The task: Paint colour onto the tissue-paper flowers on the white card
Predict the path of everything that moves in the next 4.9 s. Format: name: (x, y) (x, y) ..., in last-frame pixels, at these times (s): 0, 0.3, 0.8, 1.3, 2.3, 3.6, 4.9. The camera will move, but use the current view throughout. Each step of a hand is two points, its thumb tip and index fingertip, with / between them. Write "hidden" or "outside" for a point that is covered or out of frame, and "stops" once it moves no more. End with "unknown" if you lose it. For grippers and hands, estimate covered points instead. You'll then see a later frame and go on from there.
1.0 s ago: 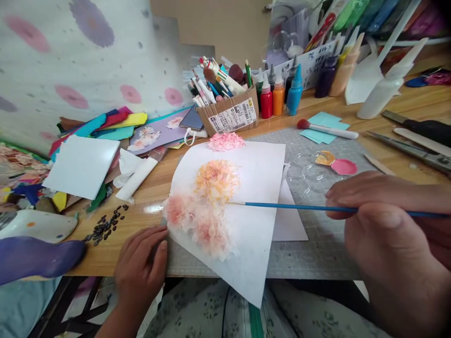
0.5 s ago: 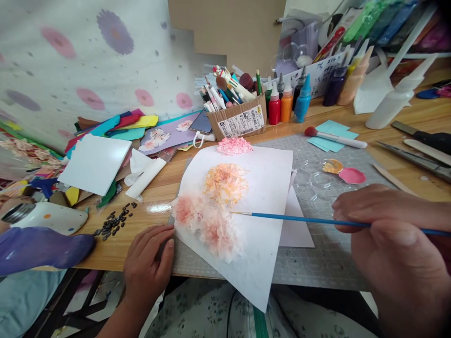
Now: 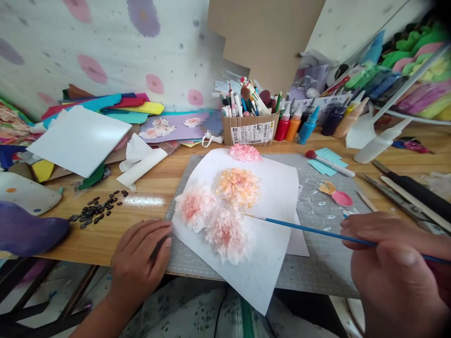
thin blue paintbrush: (330, 234) (330, 229) (327, 222) (329, 224) (324, 229) (303, 249) (358, 247)
left hand: (166, 237)/(173, 230) (167, 238)/(173, 232) (168, 239)/(173, 232) (169, 240)/(173, 232) (170, 244)/(174, 233) stops
right hand: (373, 235)/(366, 238) (388, 233)/(382, 238) (397, 233)/(386, 235) (402, 237)/(390, 239) (393, 237)/(376, 243) (354, 284)/(343, 288) unknown

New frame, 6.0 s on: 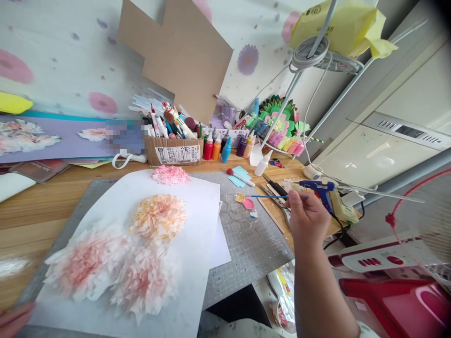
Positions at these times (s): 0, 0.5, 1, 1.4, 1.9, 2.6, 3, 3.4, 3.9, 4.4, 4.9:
thin blue paintbrush: (271, 196) (271, 203) (261, 234) (235, 245) (228, 243) (224, 245) (225, 247) (230, 243) (227, 241) (222, 246) (214, 249)
right hand: (291, 190)/(288, 199) (284, 200)/(288, 196) (308, 235)/(300, 240) (266, 244)/(260, 248) (253, 242)/(247, 244) (248, 244)/(244, 245) (253, 248)/(249, 250) (261, 244)/(254, 248) (257, 242)/(253, 247) (251, 250)/(245, 254) (241, 256)/(240, 257)

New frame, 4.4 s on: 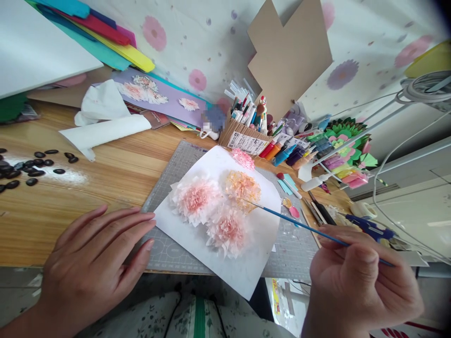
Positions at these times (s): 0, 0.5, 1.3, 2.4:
thin blue paintbrush: (310, 229) (307, 228) (293, 232) (304, 237)
right hand: (360, 242)/(337, 244) (354, 242)/(337, 244) (308, 235)/(312, 238) (337, 247)/(326, 246)

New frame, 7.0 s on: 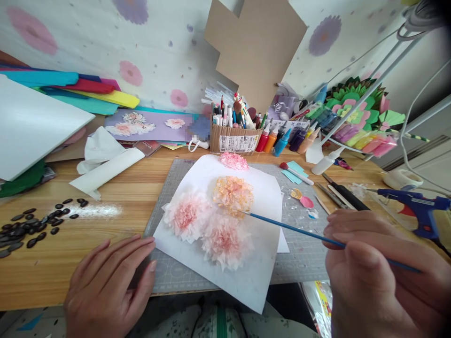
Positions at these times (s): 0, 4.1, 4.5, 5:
thin blue paintbrush: hidden (346, 199) (331, 200) (333, 200)

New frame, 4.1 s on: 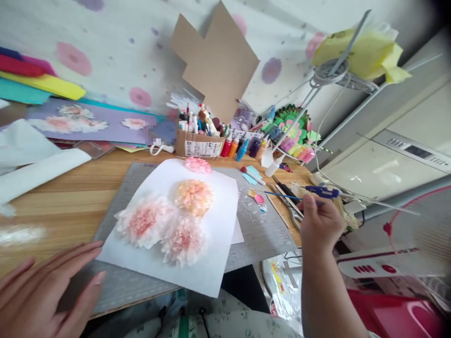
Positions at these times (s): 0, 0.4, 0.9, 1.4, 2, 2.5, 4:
thin blue paintbrush: (283, 195) (276, 197) (278, 197) (268, 210) (227, 224) (219, 222) (218, 221)
right hand: (308, 195)/(308, 197) (283, 196)/(288, 191) (294, 195)/(297, 192) (301, 206)/(293, 217) (238, 229)/(244, 227) (228, 226)/(234, 232) (229, 220)/(230, 233)

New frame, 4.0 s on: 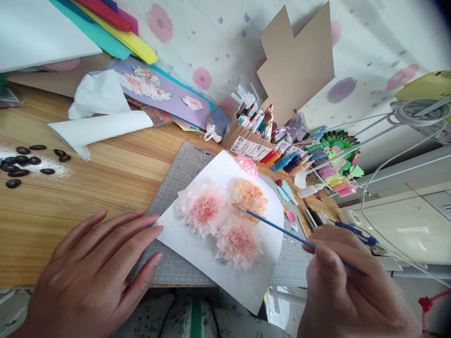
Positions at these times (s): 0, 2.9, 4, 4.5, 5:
thin blue paintbrush: (293, 237) (304, 169) (312, 245) (309, 243) (307, 242)
left hand: (150, 249)/(162, 230) (220, 245)/(188, 250) (211, 242)/(201, 234) (211, 240)/(204, 231) (218, 244)/(205, 239)
right hand: (316, 242)/(311, 256) (342, 167)/(323, 165) (335, 252)/(336, 250) (333, 248)/(332, 246) (331, 246)/(331, 243)

